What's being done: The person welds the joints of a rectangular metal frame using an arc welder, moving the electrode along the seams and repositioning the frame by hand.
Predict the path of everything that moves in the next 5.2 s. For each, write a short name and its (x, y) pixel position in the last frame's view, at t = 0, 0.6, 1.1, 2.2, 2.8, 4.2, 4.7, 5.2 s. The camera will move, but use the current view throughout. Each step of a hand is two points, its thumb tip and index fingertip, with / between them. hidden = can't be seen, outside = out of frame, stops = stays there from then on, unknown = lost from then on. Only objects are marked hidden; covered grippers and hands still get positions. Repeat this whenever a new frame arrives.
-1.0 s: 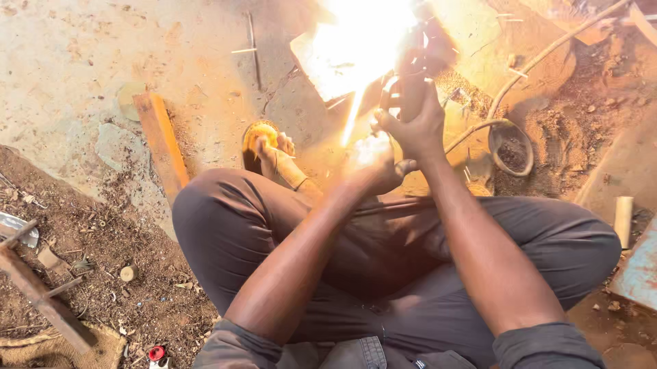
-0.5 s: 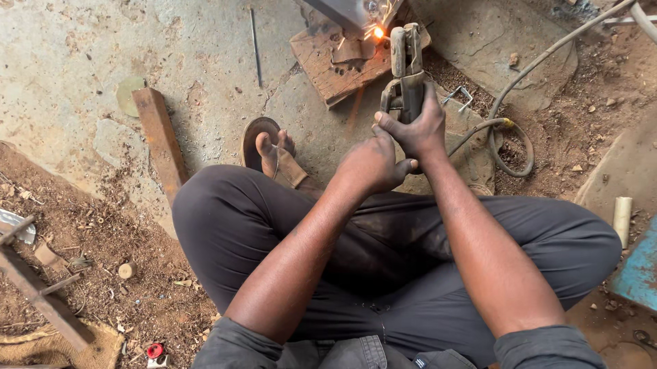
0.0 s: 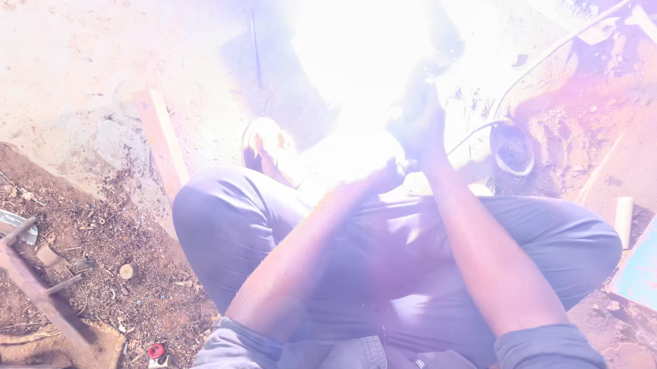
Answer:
welding electrode holder: (418, 80) (407, 78) (411, 76) (411, 78) (411, 76) (455, 68) stops
left hand: (415, 165)/(371, 123) (414, 166)/(371, 129) (415, 165)/(372, 126) (401, 163)/(384, 139) (416, 165)/(373, 125) (354, 95)/(337, 90) (313, 47)/(306, 31) (342, 64)/(327, 54)
right hand: (377, 113)/(409, 86) (375, 116)/(406, 90) (379, 115)/(408, 87) (379, 115)/(407, 89) (378, 114)/(409, 87) (418, 74)/(446, 67) (429, 53)/(459, 61) (426, 54)/(455, 60)

